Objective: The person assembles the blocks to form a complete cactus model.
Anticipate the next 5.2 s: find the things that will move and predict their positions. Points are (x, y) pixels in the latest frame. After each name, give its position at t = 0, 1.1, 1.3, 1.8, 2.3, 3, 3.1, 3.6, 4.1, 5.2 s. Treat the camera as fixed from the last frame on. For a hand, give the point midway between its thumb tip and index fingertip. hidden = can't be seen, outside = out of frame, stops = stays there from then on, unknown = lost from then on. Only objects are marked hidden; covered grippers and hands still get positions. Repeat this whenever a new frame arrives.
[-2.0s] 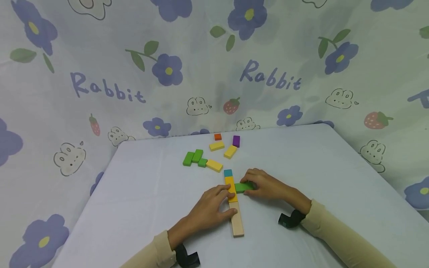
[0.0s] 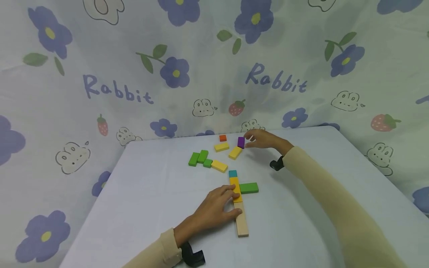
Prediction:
yellow rectangular block: (235, 153) (234, 153) (235, 153) (236, 153) (250, 156) (259, 171) (258, 171) (257, 173) (255, 175) (253, 175)
right hand: (241, 143) (231, 157) (232, 158) (232, 155) (246, 158) (256, 173) (255, 173) (254, 176) stops

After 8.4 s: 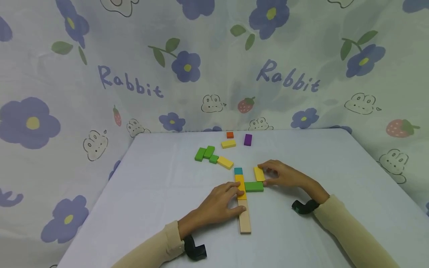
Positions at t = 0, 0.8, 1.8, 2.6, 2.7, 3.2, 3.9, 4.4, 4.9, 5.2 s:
purple rectangular block: (248, 139) (248, 139) (248, 140) (248, 140) (247, 141) (248, 141) (250, 140) (253, 145) (253, 150) (253, 153)
right hand: (258, 177) (256, 145) (245, 142) (245, 142) (245, 142) (246, 142) (247, 142) (251, 146) (251, 151) (252, 154)

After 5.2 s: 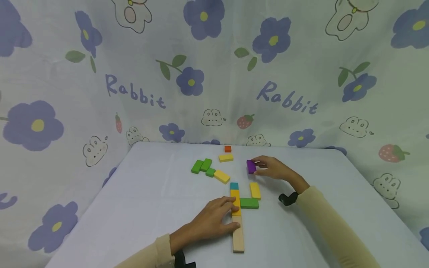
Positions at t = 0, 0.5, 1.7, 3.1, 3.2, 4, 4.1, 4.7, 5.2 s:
purple rectangular block: (251, 167) (253, 170) (253, 176) stops
left hand: (236, 221) (236, 221) (237, 221) (237, 221) (237, 221) (237, 221) (237, 221) (237, 221) (235, 213)
right hand: (249, 168) (251, 171) (251, 178) (251, 192) stops

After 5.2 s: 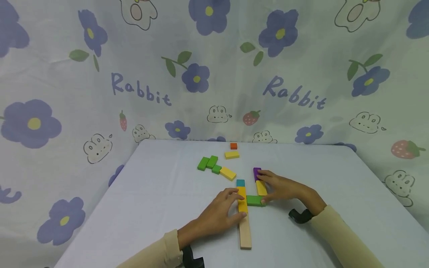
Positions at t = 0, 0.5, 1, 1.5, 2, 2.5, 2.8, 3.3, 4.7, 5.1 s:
yellow rectangular block: (228, 173) (228, 173) (228, 173) (229, 173) (229, 173) (229, 173) (230, 171) (235, 166) (240, 172) (240, 172)
left hand: (242, 209) (226, 188) (222, 175) (223, 176) (224, 175) (224, 175) (225, 173) (231, 167) (236, 174) (236, 174)

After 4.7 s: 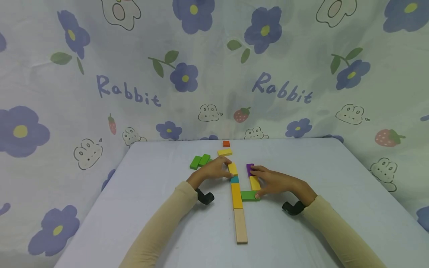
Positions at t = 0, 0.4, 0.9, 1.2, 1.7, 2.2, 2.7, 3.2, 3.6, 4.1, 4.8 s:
left hand: (229, 171) (229, 171) (229, 171) (229, 171) (230, 171) (230, 170) (228, 165) (216, 151) (217, 153) (219, 155) (225, 157)

